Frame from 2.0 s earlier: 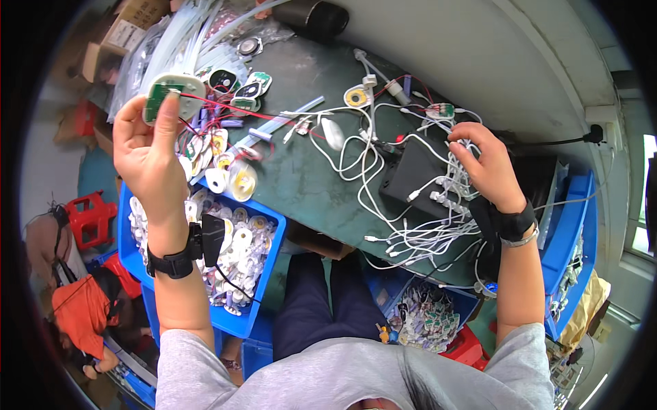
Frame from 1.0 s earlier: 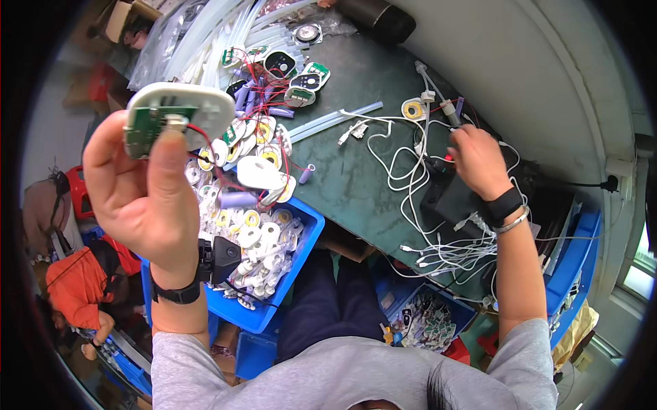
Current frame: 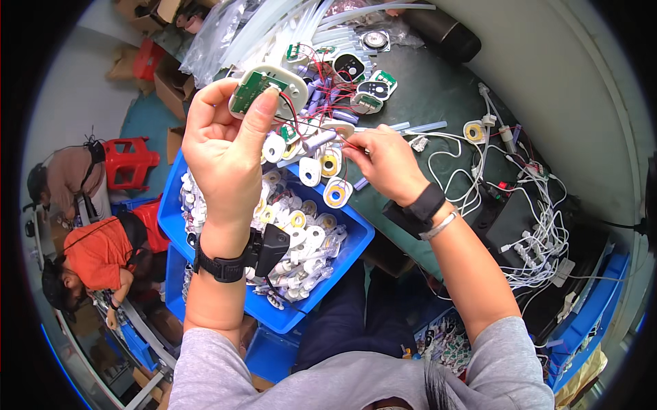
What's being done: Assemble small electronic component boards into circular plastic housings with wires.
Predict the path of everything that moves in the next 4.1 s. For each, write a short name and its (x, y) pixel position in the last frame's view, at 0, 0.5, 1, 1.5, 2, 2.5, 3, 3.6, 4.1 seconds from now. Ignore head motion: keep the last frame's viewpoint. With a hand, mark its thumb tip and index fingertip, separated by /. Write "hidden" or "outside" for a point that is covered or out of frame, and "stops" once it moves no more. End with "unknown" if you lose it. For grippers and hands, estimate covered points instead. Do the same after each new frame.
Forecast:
white housing with green circuit board and wired battery: (269, 94) (294, 95) (324, 96) (227, 138) (254, 292) (418, 287) (442, 254) (507, 237) (505, 238)
white housing with green circuit board and wired battery: (337, 130) (342, 141) (370, 202) (384, 126) (409, 123) stops
white USB charging cable: hidden hidden hidden hidden hidden (511, 161) (512, 154) (582, 183) (568, 183)
left hand: (272, 98)/(250, 82) (297, 97)/(280, 85) (321, 95)/(309, 81) (193, 161)/(183, 115) (227, 300)/(226, 232) (417, 299)/(401, 232) (436, 266)/(420, 210) (508, 235)/(499, 199) (510, 229)/(504, 203)
right hand: (347, 156)/(350, 150) (369, 161)/(357, 157) (425, 179)/(413, 196) (412, 111)/(405, 118) (511, 238)/(509, 221) (520, 171)/(517, 161) (524, 167)/(522, 163) (583, 189)/(573, 189) (575, 179)/(576, 170)

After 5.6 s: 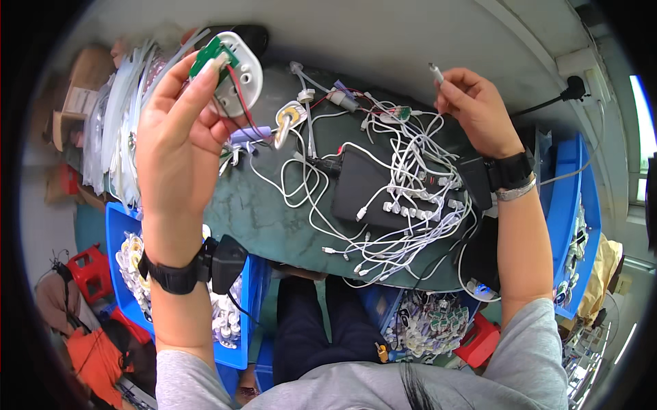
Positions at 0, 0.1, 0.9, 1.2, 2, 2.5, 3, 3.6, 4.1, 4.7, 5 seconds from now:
white housing with green circuit board and wired battery: (228, 74) (256, 64) (376, 117) (376, 121) (368, 122) (380, 133) (381, 133) (378, 137) (377, 124) (369, 114) (369, 108)
white USB charging cable: (436, 74) (442, 72) (399, 108) (401, 106) (400, 119) (408, 131) (410, 128) (409, 135) (409, 122) (392, 112) (393, 105)
left hand: (207, 75)/(216, 55) (241, 62)/(243, 45) (381, 117)/(381, 97) (376, 125)/(383, 98) (367, 128)/(378, 103) (372, 140)/(397, 105) (379, 138)/(391, 106) (382, 141)/(380, 126) (371, 147)/(367, 115) (325, 97)/(318, 76) (238, 169)/(235, 156)
right hand: (444, 84)/(436, 84) (449, 82)/(441, 82) (411, 113)/(408, 109) (414, 111)/(411, 107) (413, 121)/(409, 115) (413, 132)/(410, 130) (415, 131)/(412, 128) (413, 137)/(411, 136) (413, 123)/(410, 125) (396, 110)/(402, 115) (398, 108)/(406, 110)

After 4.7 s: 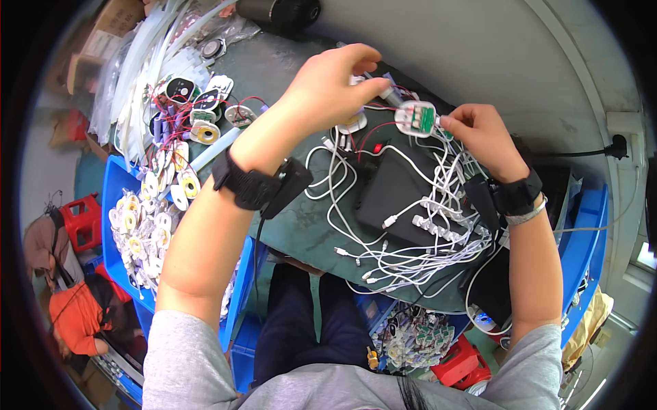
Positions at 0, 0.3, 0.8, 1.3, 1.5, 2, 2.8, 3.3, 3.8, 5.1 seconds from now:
white housing with green circuit board and wired battery: (239, 116) (239, 116) (244, 118) (205, 126) (220, 203) (253, 332) (276, 316) (309, 260) (327, 262) (318, 281)
white USB charging cable: hidden hidden hidden hidden hidden (345, 257) (345, 257) (357, 270) (368, 262) (362, 287)
left hand: (377, 88)/(371, 63) (259, 148)/(259, 133) (234, 122)/(222, 112) (186, 116)/(201, 112) (189, 198)/(203, 182) (267, 362)/(263, 281) (279, 341)/(282, 313) (308, 271)/(308, 249) (339, 276)/(337, 263) (338, 300)/(334, 277)
right hand: (445, 121)/(449, 127) (446, 118)/(452, 122) (461, 150)/(455, 136) (306, 226)/(302, 200) (223, 247)/(230, 207) (277, 352)/(273, 326) (361, 275)/(361, 267) (358, 279)/(362, 265) (377, 273)/(380, 259) (373, 299)/(376, 286)

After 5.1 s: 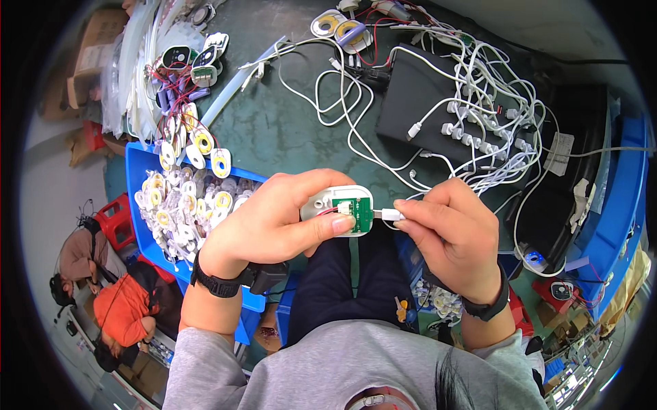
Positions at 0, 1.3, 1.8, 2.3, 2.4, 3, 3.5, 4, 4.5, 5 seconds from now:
white housing with green circuit board and wired battery: (339, 211) (305, 138) (348, 152) stops
white housing with green circuit board and wired battery: (204, 75) (204, 75) (204, 75) (204, 75) (204, 75) (204, 75) (204, 75) (195, 69) (67, 133) (110, 205)
white housing with green circuit board and wired battery: hidden hidden hidden hidden hidden hidden hidden hidden (178, 121) (193, 132)
white USB charging cable: (391, 214) (359, 156) (370, 165) stops
white USB charging cable: hidden hidden (430, 170) (419, 167) (405, 157) (415, 185) (400, 189) (402, 181) (403, 185) (419, 188)
left hand: (354, 224)/(353, 200) (319, 154)/(327, 113) (326, 122)/(318, 99) (425, 183)/(426, 201) (418, 189)/(417, 198) (253, 164)/(255, 160) (156, 86)/(158, 82) (201, 73)/(194, 65) (57, 153)/(57, 138) (84, 208)/(108, 181)
right hand: (403, 224)/(402, 204) (497, 205)/(507, 190) (433, 198)/(445, 187) (421, 207)/(427, 199) (428, 208)/(432, 196) (416, 197)/(411, 183) (401, 200)/(401, 185) (403, 191)/(403, 178) (405, 194)/(405, 182) (415, 200)/(416, 184)

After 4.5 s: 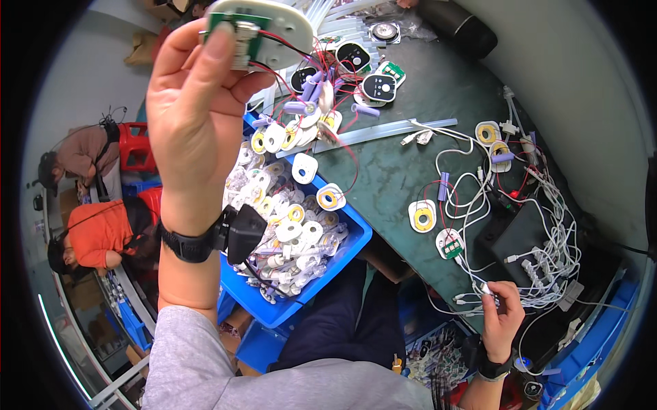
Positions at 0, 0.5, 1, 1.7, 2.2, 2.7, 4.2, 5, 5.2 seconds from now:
white housing with green circuit board and wired battery: (261, 36) (440, 275) (464, 310) (462, 325) (456, 331) (445, 341) (456, 312) (482, 225) (482, 225)
white housing with green circuit board and wired battery: (328, 127) (331, 146) (334, 166) stops
white USB charging cable: (487, 289) (499, 295) (480, 305) (480, 325) (465, 333) (453, 342) (473, 317) (492, 247) (492, 247)
left hand: (210, 43)/(220, 20) (371, 248)/(417, 231) (477, 302)/(466, 294) (462, 339)/(477, 309) (460, 350)/(469, 319) (447, 360)/(458, 332) (457, 323)/(454, 309) (462, 258)/(468, 243) (454, 297)/(469, 280)
right hand: (485, 295)/(489, 287) (494, 303)/(499, 293) (487, 311)/(496, 299) (489, 330)/(499, 320) (479, 346)/(482, 330) (470, 351)/(470, 336) (494, 333)/(512, 321) (465, 302)/(478, 285) (466, 305)/(473, 297)

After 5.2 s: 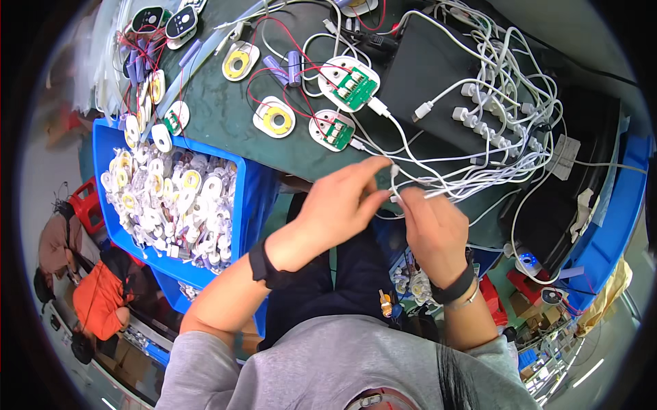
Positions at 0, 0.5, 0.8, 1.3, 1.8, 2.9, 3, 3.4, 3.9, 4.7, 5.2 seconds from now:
white housing with green circuit board and wired battery: (176, 117) (176, 117) (176, 117) (187, 116) (105, 139) (365, 248) (365, 248) (361, 248) (351, 259) (300, 252) (344, 258)
white USB charging cable: (395, 195) (348, 209) (374, 214) (356, 184) (367, 188) (394, 231) (394, 233) (397, 238) (379, 251) (387, 254) (392, 256)
left hand: (381, 199)/(390, 168) (349, 232)/(360, 209) (272, 189)/(259, 172) (193, 129)/(174, 112) (119, 142)/(93, 132) (353, 270)/(368, 214) (354, 273)/(369, 217) (347, 268)/(365, 211) (334, 277)/(364, 237) (291, 251)/(302, 191) (343, 276)/(356, 224)
right hand: (402, 205)/(406, 191) (361, 242)/(368, 210) (390, 224)/(384, 213) (377, 193)/(367, 182) (382, 194)/(376, 180) (403, 234)/(410, 226) (403, 235)/(409, 229) (402, 240)/(410, 232) (390, 253)/(399, 245) (349, 263)/(354, 247) (398, 261)/(406, 254)

